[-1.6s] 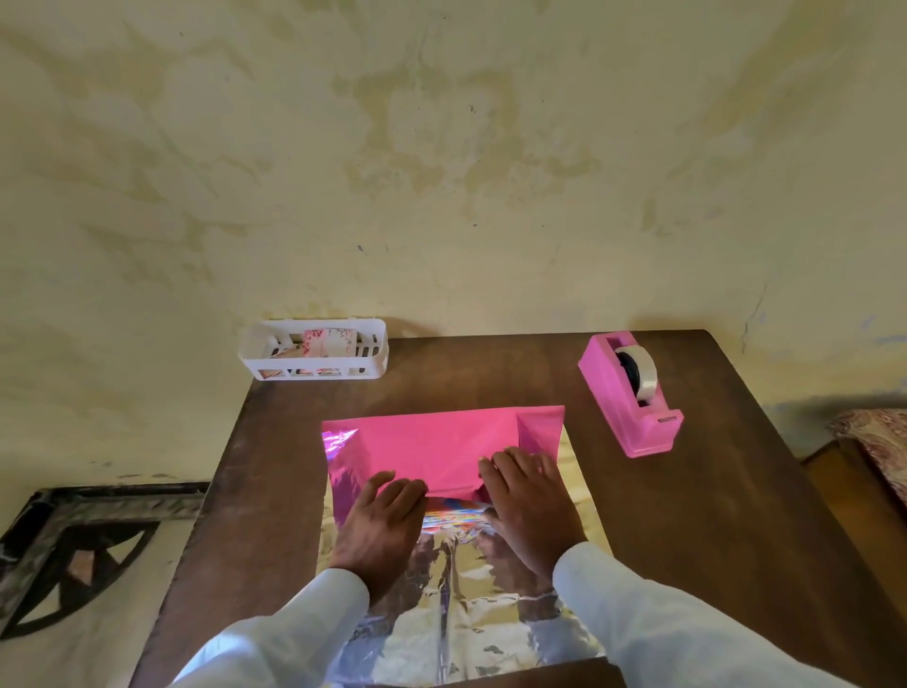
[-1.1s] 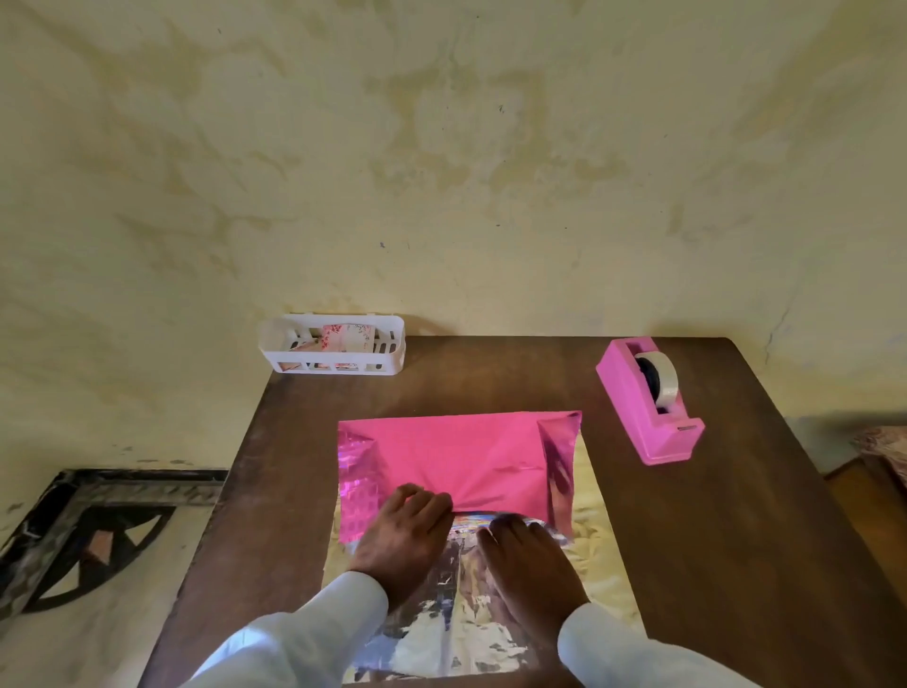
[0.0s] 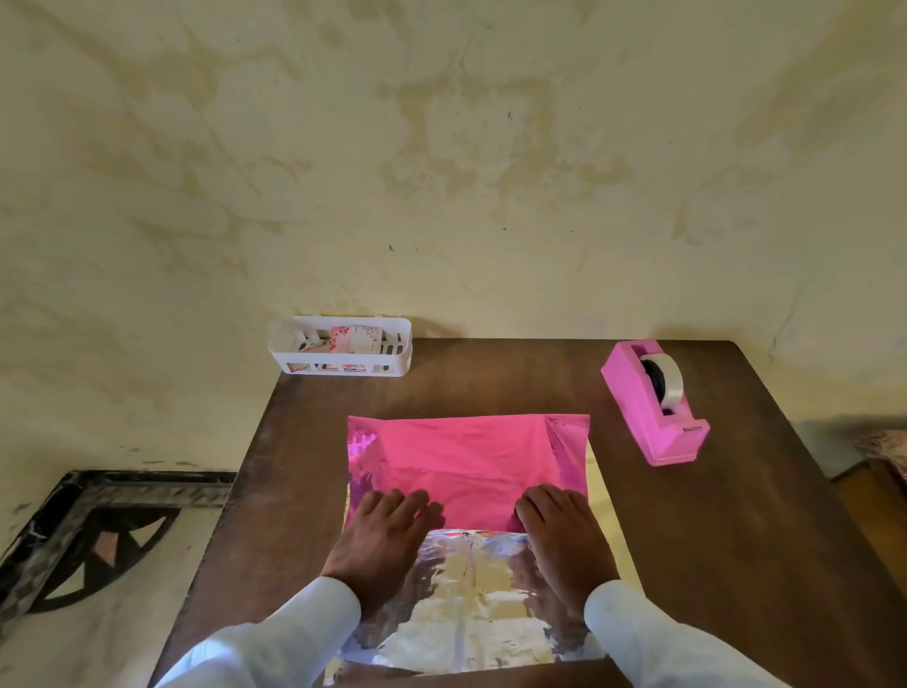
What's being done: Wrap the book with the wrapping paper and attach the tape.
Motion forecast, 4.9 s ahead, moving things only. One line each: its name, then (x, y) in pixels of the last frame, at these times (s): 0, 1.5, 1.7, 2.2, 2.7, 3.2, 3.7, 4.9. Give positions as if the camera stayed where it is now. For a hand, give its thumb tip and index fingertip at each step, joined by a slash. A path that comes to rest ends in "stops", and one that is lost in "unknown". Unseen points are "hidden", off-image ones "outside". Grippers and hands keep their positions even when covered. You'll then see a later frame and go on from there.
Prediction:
pink tape dispenser: (655, 403) (655, 403) (655, 403) (655, 403) (661, 397) (674, 438) (676, 464) (676, 464)
left hand: (409, 549)/(433, 510) (379, 537)/(371, 523) (350, 487)/(344, 488) (374, 432)/(369, 429) (630, 427)/(632, 427) (626, 448)/(623, 442) (565, 449)/(577, 447) (521, 513)/(518, 494)
right hand: (531, 534)/(525, 517) (565, 544)/(585, 497) (568, 557)/(596, 496) (617, 493)/(657, 459) (656, 430)/(709, 416) (653, 474)/(687, 467) (685, 468)/(699, 482) (722, 507)/(724, 514)

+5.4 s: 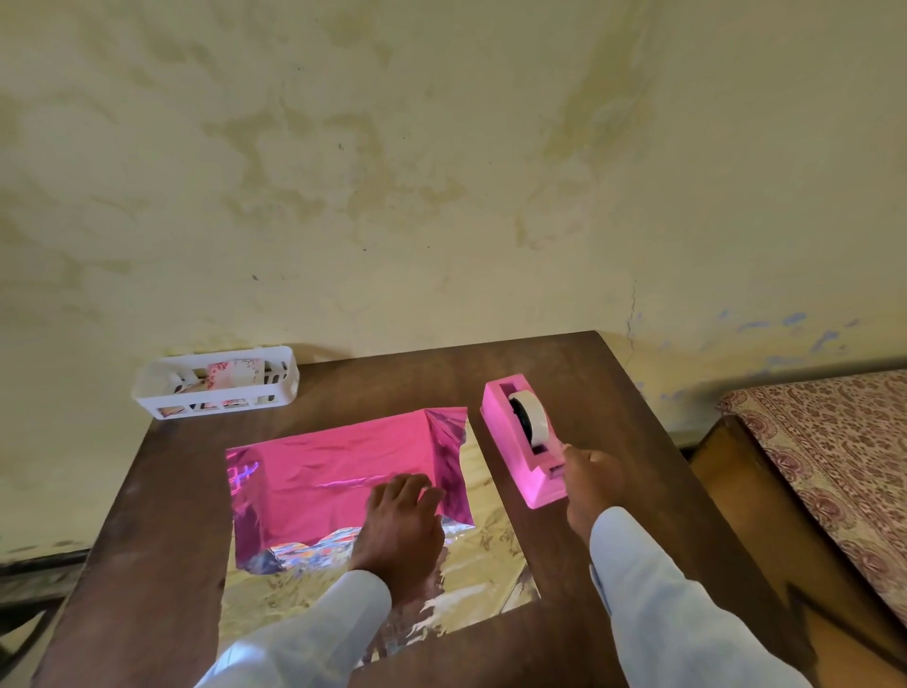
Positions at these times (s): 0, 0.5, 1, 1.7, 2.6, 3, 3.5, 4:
piece of clear tape: hidden (558, 474) (561, 472) (564, 481) (577, 488) (373, 528) (367, 528) (347, 533)
left hand: (430, 539)/(435, 507) (383, 505)/(375, 483) (375, 516)/(369, 495) (374, 516)/(370, 503) (290, 519)/(280, 496) (254, 506)/(246, 529) (260, 548)/(246, 561) (277, 513)/(254, 538)
right hand: (568, 446)/(567, 459) (567, 471)/(564, 482) (567, 466)/(567, 472) (569, 479)/(568, 489) (576, 504)/(569, 502) (383, 518)/(384, 526) (364, 540)/(367, 532) (354, 577)/(357, 581)

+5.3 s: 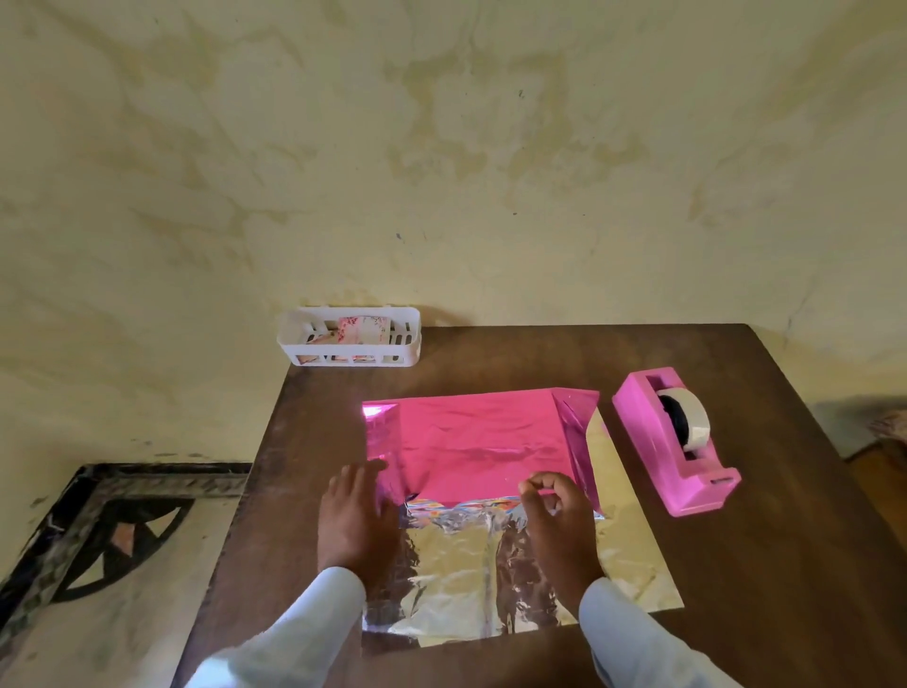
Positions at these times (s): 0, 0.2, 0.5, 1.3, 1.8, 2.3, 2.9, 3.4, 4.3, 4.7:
piece of clear tape: (526, 487) (525, 486) (531, 494) (537, 487) (545, 488) (543, 491) (545, 486) (541, 482) (556, 476) (556, 474)
left hand: (384, 504)/(385, 474) (445, 547)/(452, 458) (429, 544)/(461, 485) (464, 536)/(494, 488) (466, 521)/(484, 485) (459, 523)/(483, 484) (462, 550)/(500, 499) (459, 551)/(495, 505) (463, 561)/(495, 503) (467, 563)/(496, 503)
right hand: (522, 486)/(523, 486) (520, 485)/(519, 484) (525, 495)/(528, 495) (539, 488)/(531, 496) (547, 489)/(545, 495) (544, 492)/(540, 495) (548, 485)/(542, 491) (545, 482)/(543, 483) (554, 478)/(550, 481) (554, 473)/(548, 480)

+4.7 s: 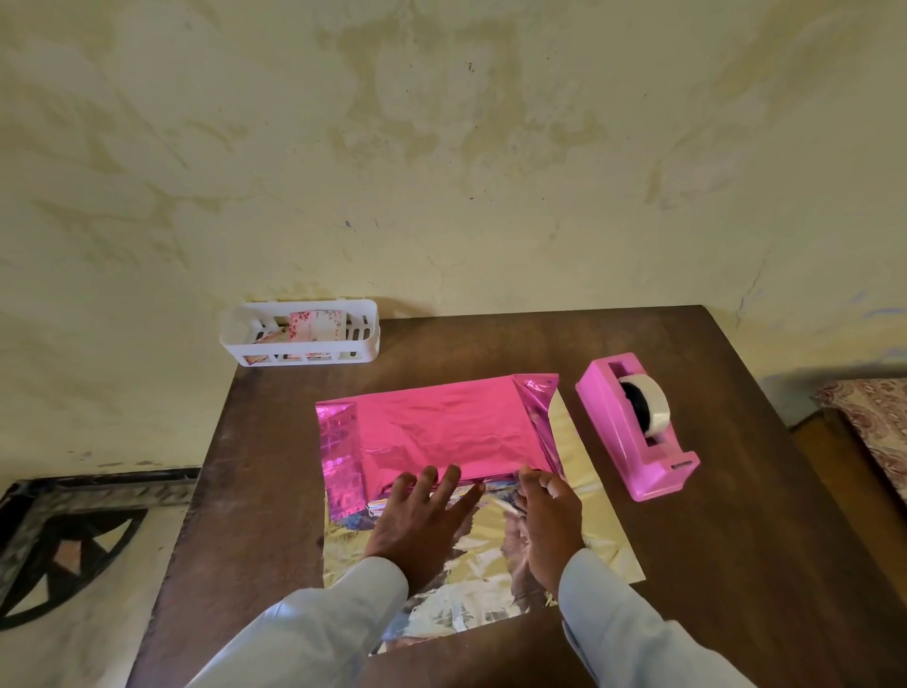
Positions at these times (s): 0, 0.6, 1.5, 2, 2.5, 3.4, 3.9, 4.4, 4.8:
left hand: (434, 565)/(462, 501) (444, 561)/(466, 499) (437, 551)/(453, 480) (439, 555)/(452, 481) (438, 545)/(453, 481) (434, 559)/(452, 481) (431, 562)/(452, 482) (435, 544)/(442, 482) (398, 550)/(398, 514)
right hand: (519, 467)/(514, 475) (518, 467)/(513, 482) (517, 479)/(512, 481) (519, 485)/(511, 487) (521, 482)/(517, 497) (517, 477)/(520, 497) (512, 487)/(521, 499) (537, 500)/(536, 509) (582, 506)/(577, 513)

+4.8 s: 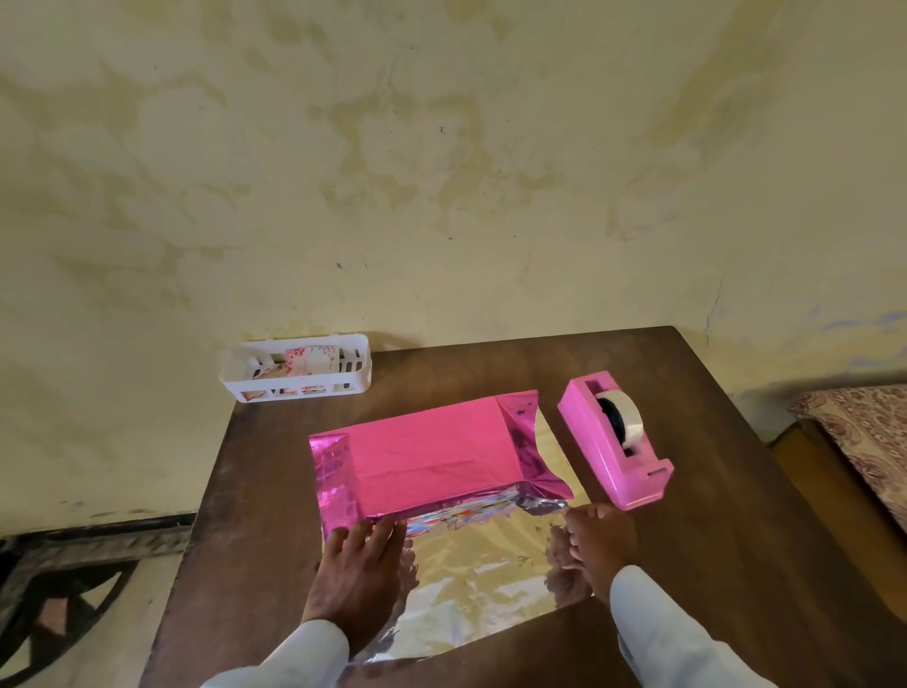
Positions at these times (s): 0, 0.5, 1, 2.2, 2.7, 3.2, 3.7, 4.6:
piece of clear tape: hidden hidden hidden (651, 477) (658, 481) (673, 519) (483, 497) (403, 496)
left hand: (393, 569)/(393, 535) (523, 505)/(526, 485) (635, 482)/(618, 452) (642, 483)/(648, 463) (635, 483)/(647, 463) (614, 495)/(638, 458) (317, 500)/(310, 508) (366, 546)/(368, 534)
right hand: (568, 517)/(564, 524) (665, 446)/(657, 456) (641, 449)/(643, 453) (654, 486)/(647, 485) (650, 489)/(657, 461) (673, 514)/(672, 517) (486, 504)/(478, 500) (402, 500)/(413, 482)

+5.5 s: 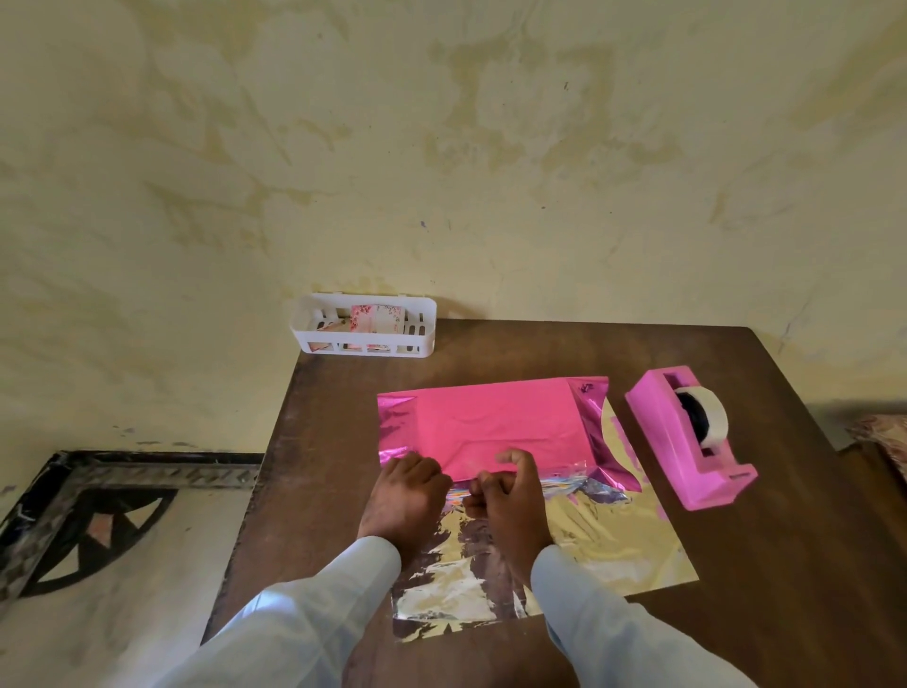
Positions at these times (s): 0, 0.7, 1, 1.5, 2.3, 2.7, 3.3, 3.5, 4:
piece of clear tape: (483, 470) (470, 468) (467, 465) (465, 465) (464, 477) stops
right hand: (485, 473)/(492, 459) (470, 470)/(490, 474) (464, 465)/(489, 473) (460, 463)/(484, 469) (465, 482)/(485, 489) (466, 488)/(482, 487) (468, 482)/(486, 492) (471, 482)/(493, 491) (473, 482)/(502, 491)

